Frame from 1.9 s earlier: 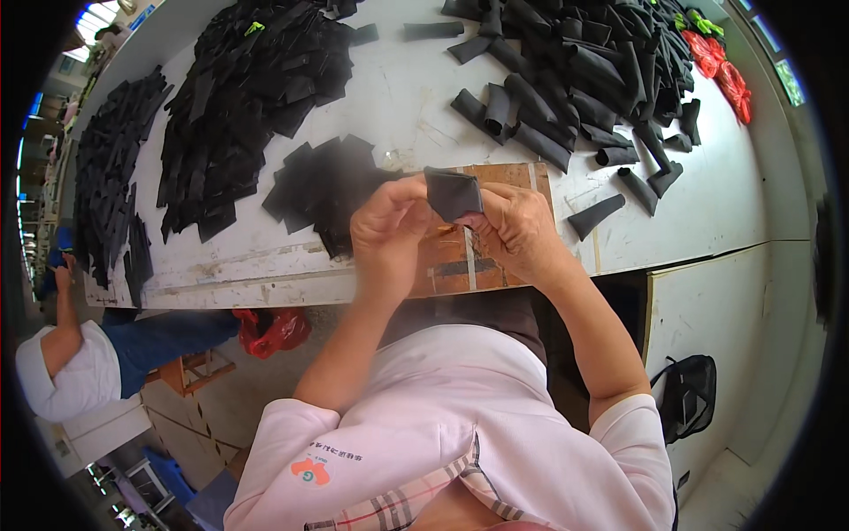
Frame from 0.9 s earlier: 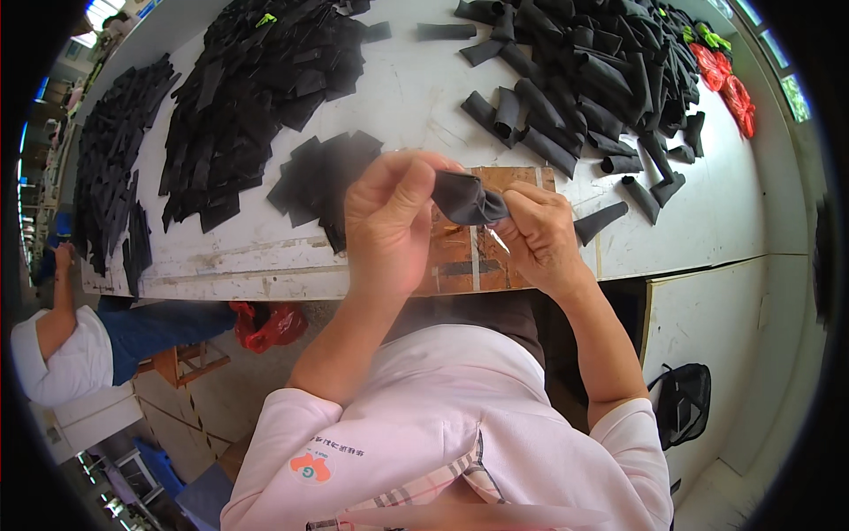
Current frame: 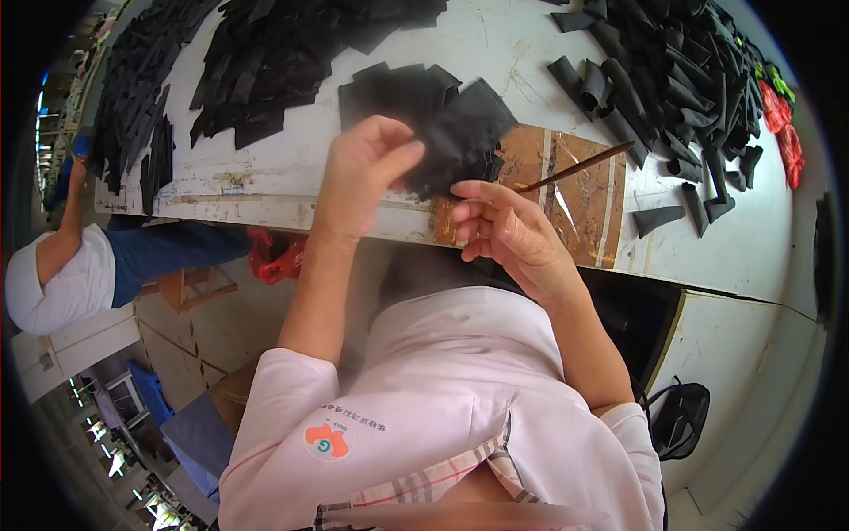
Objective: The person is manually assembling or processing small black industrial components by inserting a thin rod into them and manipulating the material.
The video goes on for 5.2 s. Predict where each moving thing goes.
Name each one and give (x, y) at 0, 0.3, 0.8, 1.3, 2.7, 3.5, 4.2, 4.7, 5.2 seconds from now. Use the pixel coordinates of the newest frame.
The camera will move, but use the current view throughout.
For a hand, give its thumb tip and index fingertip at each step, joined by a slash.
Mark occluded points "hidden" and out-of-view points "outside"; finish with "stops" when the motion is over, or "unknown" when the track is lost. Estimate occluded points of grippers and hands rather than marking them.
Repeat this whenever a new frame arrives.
black fabric sleeve: (464, 130) (504, 175) (504, 168) (505, 194) (610, 198) (563, 148) (538, 132) (574, 150) (571, 149)
left hand: (418, 144)/(415, 138) (445, 197)/(447, 176) (456, 198)/(456, 199) (486, 197)/(485, 194) (604, 157)/(603, 133) (550, 133)/(560, 113) (527, 135)/(533, 116) (598, 165)/(586, 151) (589, 167)/(577, 153)
right hand: (505, 190)/(466, 198) (507, 187)/(493, 181) (484, 216)/(499, 226) (513, 206)/(509, 192) (632, 143)/(617, 172) (577, 127)/(566, 160) (542, 189)/(573, 164) (554, 191)/(557, 194) (543, 177)/(545, 194)

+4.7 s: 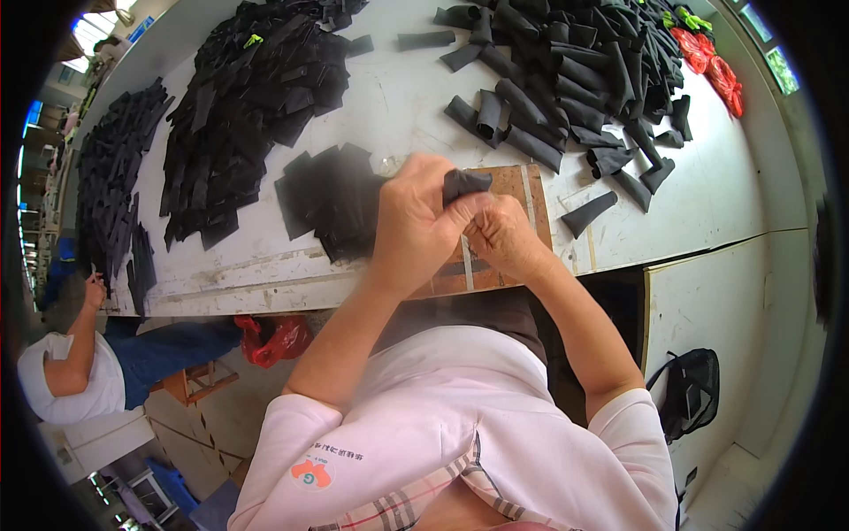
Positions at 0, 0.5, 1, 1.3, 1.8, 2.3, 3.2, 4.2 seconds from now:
black fabric sleeve: (466, 186) (462, 187) (435, 195) (468, 186) hidden hidden hidden hidden
black fabric sleeve: hidden hidden hidden hidden (301, 167) (422, 246) (421, 264) (415, 243)
left hand: (482, 193)/(468, 186) (475, 198)/(463, 189) (390, 188)/(405, 179) (406, 186)/(411, 180) (294, 171)/(289, 173) (400, 234)/(395, 228) (411, 274)/(407, 265) (397, 253)/(395, 235)
right hand: (465, 227)/(468, 229) (446, 219)/(459, 233) (443, 226)/(458, 221) (452, 213)/(465, 215) (475, 216)/(471, 224) (407, 256)/(416, 255) (412, 298)/(429, 257) (426, 249)/(427, 268)

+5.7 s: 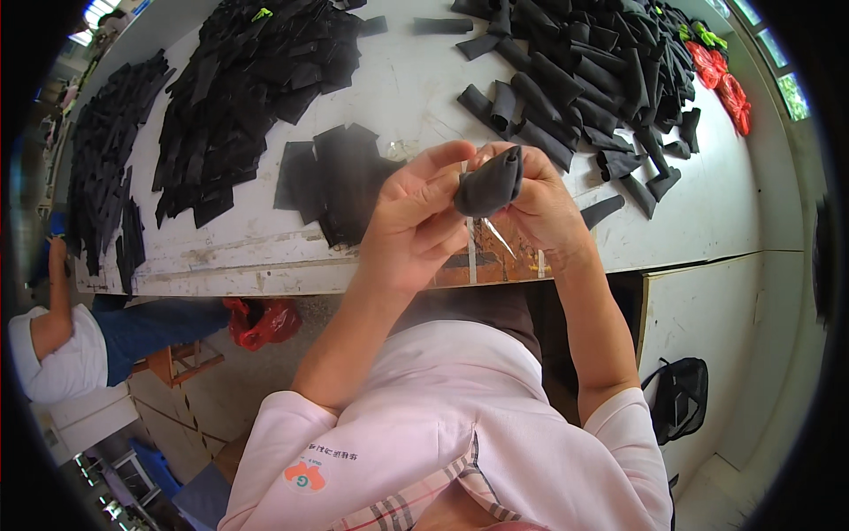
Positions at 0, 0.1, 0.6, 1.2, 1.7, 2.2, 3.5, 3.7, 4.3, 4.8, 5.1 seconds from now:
black fabric sleeve: (488, 183) (466, 192) (496, 184) (499, 197) (455, 183) (625, 74) hidden hidden hidden hidden hidden
black fabric sleeve: hidden hidden hidden hidden hidden hidden (362, 208) (398, 267) (404, 253) (406, 232) (408, 252)
left hand: (439, 173)/(463, 149) (429, 182)/(455, 155) (492, 197)/(492, 179) (513, 211)/(509, 200) (396, 166)/(418, 160) (376, 172)/(361, 165) (331, 213)/(338, 211) (368, 251)/(375, 248) (385, 259)/(384, 254) (396, 233)/(384, 217) (400, 249)/(399, 235)
right hand: (488, 156)/(483, 187) (479, 168)/(479, 195) (494, 195)/(490, 169) (468, 228)/(472, 217) (453, 230)/(478, 217) (620, 102)/(568, 163) (385, 235)/(388, 209) (391, 257)/(394, 228) (412, 251)/(420, 226) (427, 227)/(422, 219) (421, 246)/(423, 251)

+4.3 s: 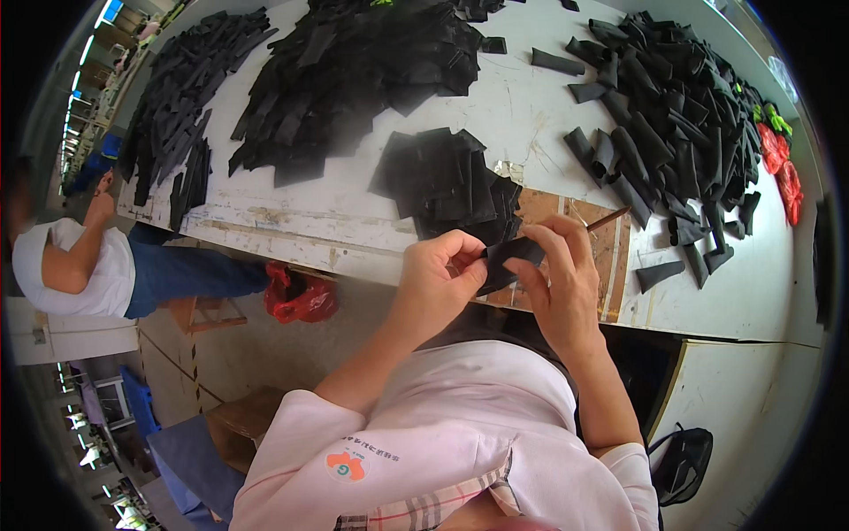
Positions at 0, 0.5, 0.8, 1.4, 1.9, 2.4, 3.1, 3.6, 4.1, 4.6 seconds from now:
black fabric sleeve: (507, 262) (509, 243) (507, 262) (538, 308) (622, 250) (611, 239) (570, 208) (592, 221) (572, 213) (724, 155)
left hand: (484, 262)/(485, 258) (500, 241)/(492, 224) (498, 257)/(501, 245) (533, 317)/(558, 284) (617, 227)/(635, 208) (602, 247)/(597, 202) (555, 216)/(560, 212) (599, 239)/(599, 223) (553, 186)/(566, 185) (466, 191)/(447, 171)
right hand: (516, 260)/(531, 240) (527, 244)/(526, 235) (522, 259)/(523, 264) (561, 269)/(554, 271) (648, 201)/(634, 226) (601, 195)/(591, 220) (564, 256)/(583, 231) (567, 252)/(565, 242) (566, 244)/(582, 247) (713, 185)/(667, 214)

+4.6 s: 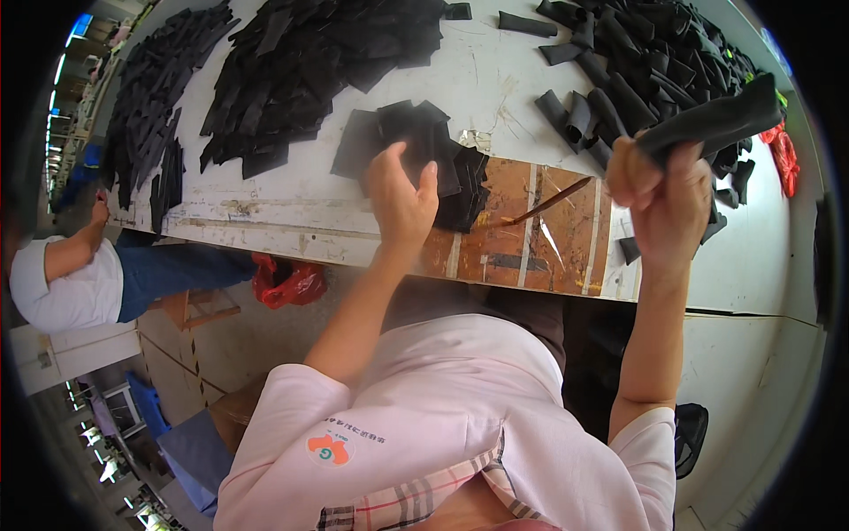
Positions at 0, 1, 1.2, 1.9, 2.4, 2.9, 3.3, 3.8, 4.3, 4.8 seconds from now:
black fabric sleeve: hidden (429, 138) (460, 256) (500, 289) (497, 300) (494, 276) (515, 230) (512, 236) (526, 284) (504, 275)
left hand: (430, 168)/(409, 149) (412, 159)/(413, 153) (433, 255)/(437, 248) (472, 260)/(475, 265) (474, 253)/(479, 258) (474, 275)/(477, 271) (495, 239)/(500, 235) (495, 248)/(499, 232) (503, 306)/(521, 267) (479, 294)/(496, 240)
right hand: (697, 155)/(643, 188) (473, 233)/(480, 194) (465, 256)/(477, 230) (510, 273)/(519, 273) (498, 292)/(508, 284) (491, 284)/(499, 267) (510, 253)/(520, 242) (530, 257)/(521, 263) (539, 288)/(533, 287) (521, 274)/(519, 286)

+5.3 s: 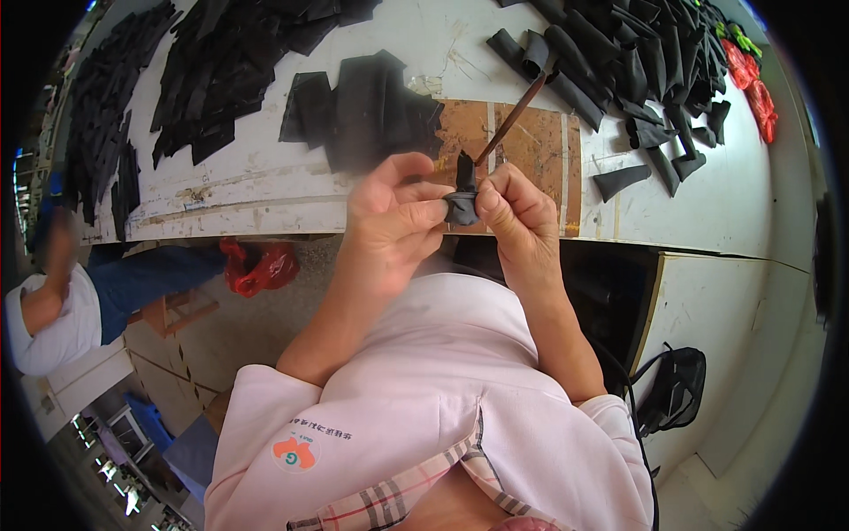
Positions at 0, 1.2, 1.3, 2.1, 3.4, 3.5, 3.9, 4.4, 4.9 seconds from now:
black fabric sleeve: (462, 196) (513, 120) (514, 119) (533, 118) hidden hidden hidden hidden hidden
black fabric sleeve: hidden hidden hidden hidden (420, 173) (426, 182) (443, 172) (437, 186) (422, 179)
left hand: (431, 200)/(429, 160) (504, 120)/(498, 85) (501, 113)/(500, 79) (538, 133)/(533, 120) (398, 148)/(393, 144) (398, 153)/(399, 139) (382, 194)/(401, 175) (421, 193)/(417, 190) (411, 172)/(412, 143)
right hand: (475, 193)/(480, 211) (500, 111)/(495, 131) (504, 110)/(496, 128) (496, 148)/(501, 156) (440, 155)/(430, 187) (436, 163)/(427, 185) (459, 153)/(441, 162) (432, 201)/(449, 178) (439, 171)/(443, 166)

